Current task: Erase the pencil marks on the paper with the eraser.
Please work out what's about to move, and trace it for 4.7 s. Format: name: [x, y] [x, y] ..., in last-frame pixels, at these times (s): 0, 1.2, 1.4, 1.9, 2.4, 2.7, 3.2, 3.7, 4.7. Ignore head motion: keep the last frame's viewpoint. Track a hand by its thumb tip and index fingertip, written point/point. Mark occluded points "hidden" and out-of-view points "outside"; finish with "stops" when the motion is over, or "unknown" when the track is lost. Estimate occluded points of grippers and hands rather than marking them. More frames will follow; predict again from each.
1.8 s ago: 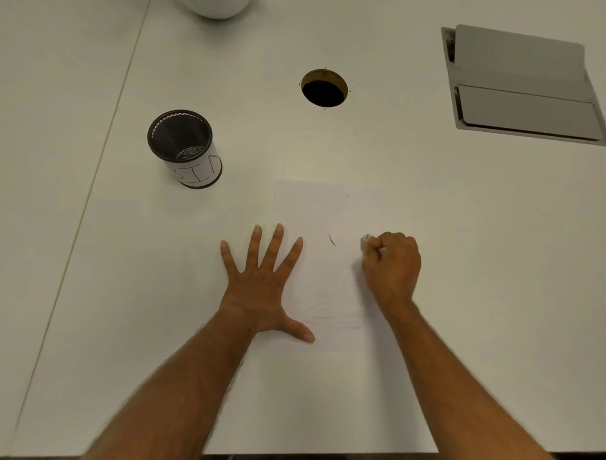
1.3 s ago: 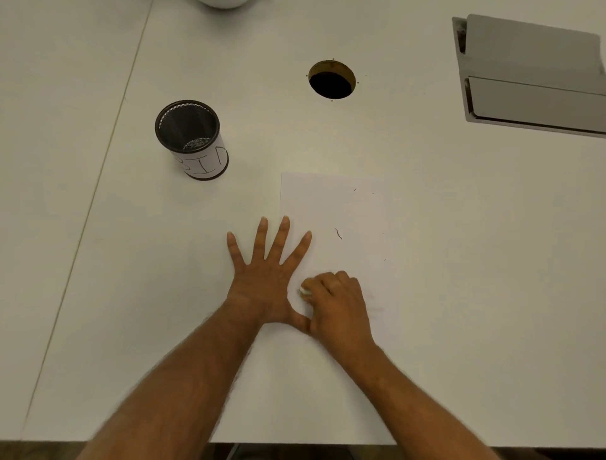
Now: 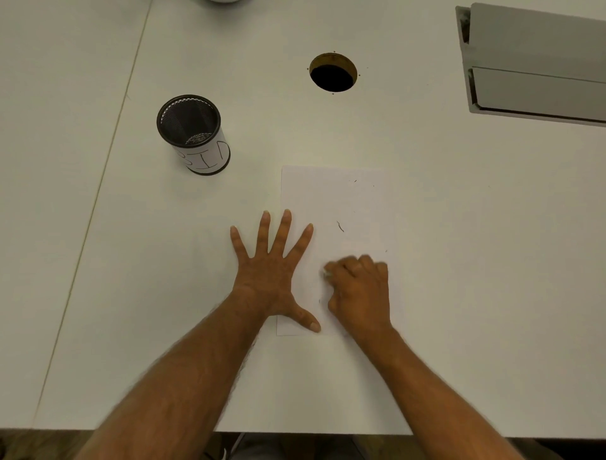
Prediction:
small white eraser: [326, 274] [332, 299] [333, 303] [334, 304] [342, 308] [350, 271] [373, 295] [347, 315] [362, 286]
left hand: [322, 323]/[304, 223] [347, 323]/[331, 238] [348, 325]/[331, 238] [347, 325]/[325, 235] [348, 329]/[328, 236] [350, 332]/[329, 236] [363, 328]/[344, 241] [363, 327]/[346, 244] [365, 333]/[355, 246]
right hand: [340, 287]/[331, 270] [335, 309]/[336, 296] [329, 311]/[336, 301] [325, 301]/[335, 297] [341, 323]/[347, 307] [361, 290]/[355, 276] [372, 297]/[370, 288] [354, 321]/[352, 308] [370, 299]/[365, 288]

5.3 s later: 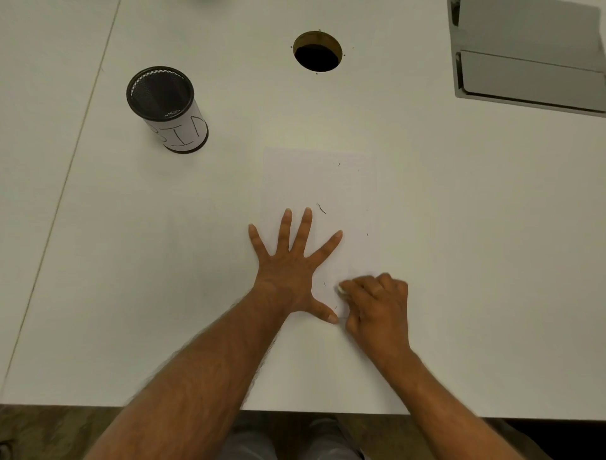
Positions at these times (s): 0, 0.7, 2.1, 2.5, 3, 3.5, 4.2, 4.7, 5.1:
small white eraser: [341, 289] [349, 280] [360, 272] [386, 273] [365, 271] [361, 263] [369, 256] [361, 253] [353, 275]
left hand: [340, 315]/[332, 227] [340, 316]/[333, 227] [372, 304]/[359, 228] [375, 297]/[359, 226] [374, 301]/[354, 221] [374, 301]/[353, 221] [375, 306]/[353, 220] [376, 308]/[352, 221] [375, 302]/[353, 221]
right hand: [353, 299]/[347, 284] [362, 291]/[353, 277] [367, 282]/[365, 270] [386, 276]/[386, 266] [372, 283]/[369, 271] [369, 271]/[365, 261] [369, 260]/[369, 250] [367, 258]/[364, 249] [362, 281]/[358, 270]

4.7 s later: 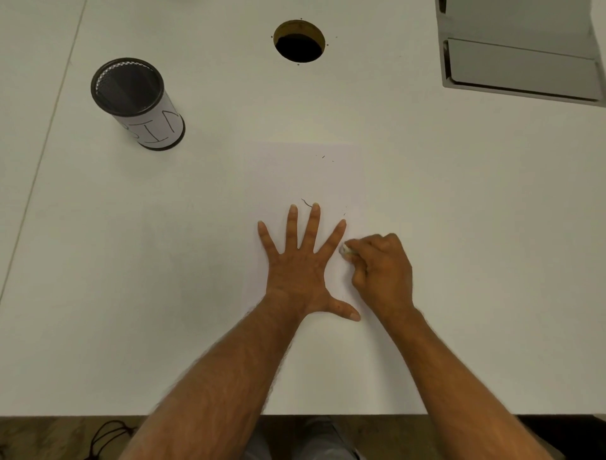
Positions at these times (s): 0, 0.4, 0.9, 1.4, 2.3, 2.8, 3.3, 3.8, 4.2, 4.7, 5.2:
small white eraser: [346, 250] [338, 273] [339, 257] [332, 283] [308, 285] [295, 283] [304, 241] [292, 287] [278, 260] [272, 251] [282, 192]
left hand: [361, 307]/[336, 218] [360, 301]/[337, 218] [327, 301]/[315, 219] [321, 304]/[307, 217] [320, 301]/[302, 213] [315, 296]/[291, 210] [304, 305]/[286, 213] [289, 309]/[273, 212] [289, 307]/[273, 213] [289, 307]/[259, 209] [291, 309]/[258, 209]
right hand: [352, 256]/[349, 246] [347, 280]/[343, 268] [347, 262]/[342, 253] [342, 289]/[337, 280] [315, 289]/[312, 279] [297, 283]/[299, 279] [312, 247]/[307, 237] [304, 295]/[297, 283] [282, 260]/[282, 255] [271, 260]/[273, 256] [293, 204]/[284, 195]

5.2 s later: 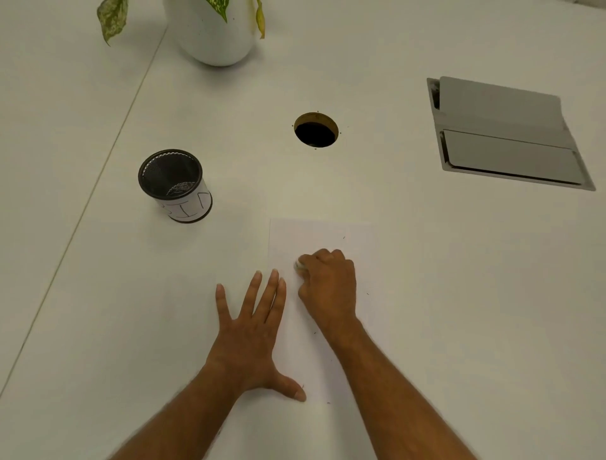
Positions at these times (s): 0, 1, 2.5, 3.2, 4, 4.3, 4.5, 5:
small white eraser: [300, 266] [364, 336] [347, 268] [356, 262] [404, 260] [389, 273] [393, 265] [389, 279]
left hand: [309, 393]/[276, 281] [331, 385]/[290, 287] [365, 368]/[306, 278] stops
right hand: [310, 277]/[302, 268] [365, 343]/[363, 333] [355, 271]/[350, 264] [355, 263]/[352, 261] [380, 240]/[378, 246] [371, 271]/[372, 252] [375, 260]/[374, 249] [384, 280]/[380, 257]

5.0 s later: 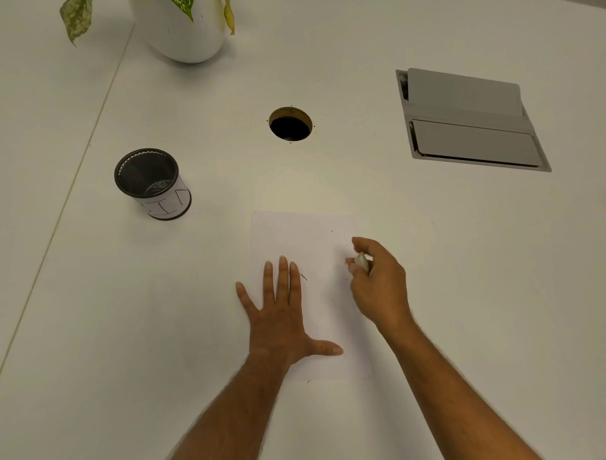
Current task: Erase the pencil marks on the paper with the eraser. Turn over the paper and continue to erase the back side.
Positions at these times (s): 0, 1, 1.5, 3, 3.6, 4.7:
white sheet of paper: [309, 290] [309, 290] [309, 290] [309, 304] [330, 295] [331, 305]
small white eraser: [362, 262] [394, 279] stops
left hand: [344, 346]/[287, 264] [346, 347]/[286, 264] [277, 277]/[240, 256] [254, 275]/[250, 274] [242, 327]/[236, 333] [226, 339]/[228, 339]
right hand: [358, 262]/[353, 241] [389, 276]/[398, 274] [363, 284]/[369, 280] [367, 298]/[370, 297] [392, 350]/[395, 342] [389, 339]/[393, 341]

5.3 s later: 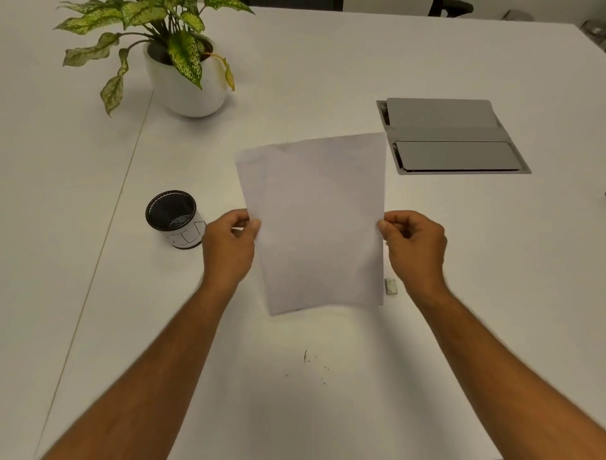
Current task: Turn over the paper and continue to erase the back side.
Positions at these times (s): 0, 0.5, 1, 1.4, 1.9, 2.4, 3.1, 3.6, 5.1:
white sheet of paper: [319, 224] [312, 243] [311, 251] stops
small white eraser: [391, 286] [391, 286] [389, 286] [388, 285] [386, 284] [301, 291] [287, 289] [286, 293] [309, 284]
left hand: [255, 221]/[256, 216] [262, 223]/[260, 215] [262, 230]/[260, 222] [275, 249]/[271, 239] [291, 300]/[299, 266] [289, 308]/[297, 259] stops
right hand: [380, 222]/[382, 217] [358, 230]/[357, 230] [358, 238]/[357, 234] [374, 249]/[382, 241] [388, 293]/[393, 285] [299, 298]/[301, 282] [294, 293]/[291, 306] [298, 298]/[295, 310] [315, 288]/[311, 300]

